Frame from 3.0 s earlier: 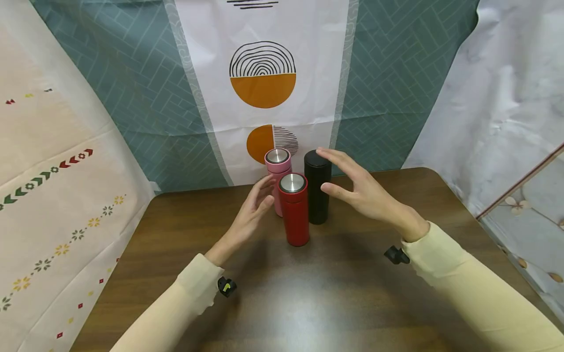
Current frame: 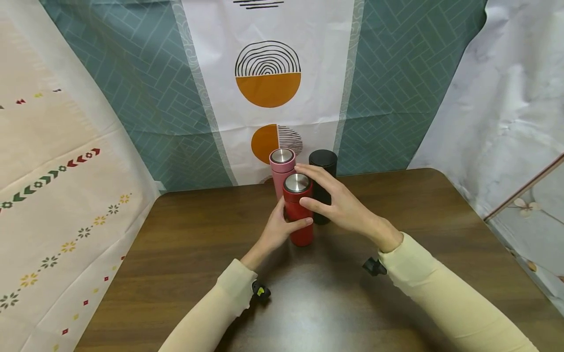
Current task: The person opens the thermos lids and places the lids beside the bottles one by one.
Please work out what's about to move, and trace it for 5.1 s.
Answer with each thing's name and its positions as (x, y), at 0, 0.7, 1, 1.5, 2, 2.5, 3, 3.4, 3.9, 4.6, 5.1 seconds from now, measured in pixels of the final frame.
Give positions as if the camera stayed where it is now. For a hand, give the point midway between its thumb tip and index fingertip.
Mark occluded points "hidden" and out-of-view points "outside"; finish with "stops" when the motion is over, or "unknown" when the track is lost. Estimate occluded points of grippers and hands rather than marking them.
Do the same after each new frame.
red thermos bottle: (300, 218) (301, 215) (302, 214) (305, 215) (304, 208) (302, 203) stops
red thermos lid with steel top: (298, 187) (298, 183) (299, 182) (304, 181) (301, 167) stops
left hand: (303, 205) (303, 201) (304, 199) (306, 200) (306, 192) (303, 185) (303, 188) (303, 190) (304, 192) (304, 194) (306, 190)
right hand: (295, 186) (300, 176) (302, 171) (299, 175) (297, 165) (293, 161) (291, 163) (290, 164) (291, 165) (290, 168) (291, 163)

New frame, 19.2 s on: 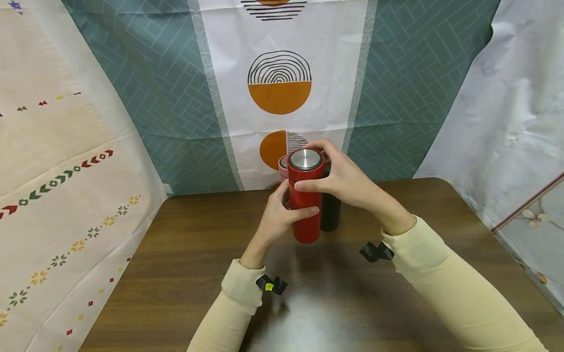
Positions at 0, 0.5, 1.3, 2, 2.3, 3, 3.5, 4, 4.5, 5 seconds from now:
red thermos bottle: (307, 210) (305, 208) (295, 200) (285, 198) (280, 198) (269, 196) (254, 192) (227, 188) (210, 188) (202, 187)
red thermos lid with steel top: (306, 163) (310, 157) (322, 154) (323, 170) (319, 173) (314, 176) (307, 177) (288, 183) (263, 196) (251, 200)
left hand: (308, 191) (308, 192) (296, 185) (285, 184) (281, 185) (266, 182) (250, 179) (223, 175) (203, 176) (196, 176)
right hand: (299, 166) (301, 155) (315, 152) (319, 167) (318, 172) (314, 174) (305, 176) (286, 184) (259, 196) (247, 199)

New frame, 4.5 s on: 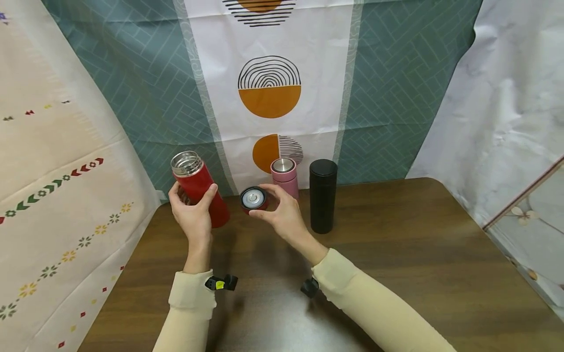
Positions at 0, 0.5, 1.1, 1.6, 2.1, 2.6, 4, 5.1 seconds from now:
red thermos lid with steel top: (255, 199) (244, 204) (245, 208) (241, 213) (241, 218) stops
left hand: (194, 181) (188, 181) (189, 185) (191, 189) (194, 191) (197, 194) (191, 185) (214, 171)
right hand: (252, 200) (240, 203) (242, 207) (237, 212) (238, 218) (239, 219) (234, 204) (240, 197)

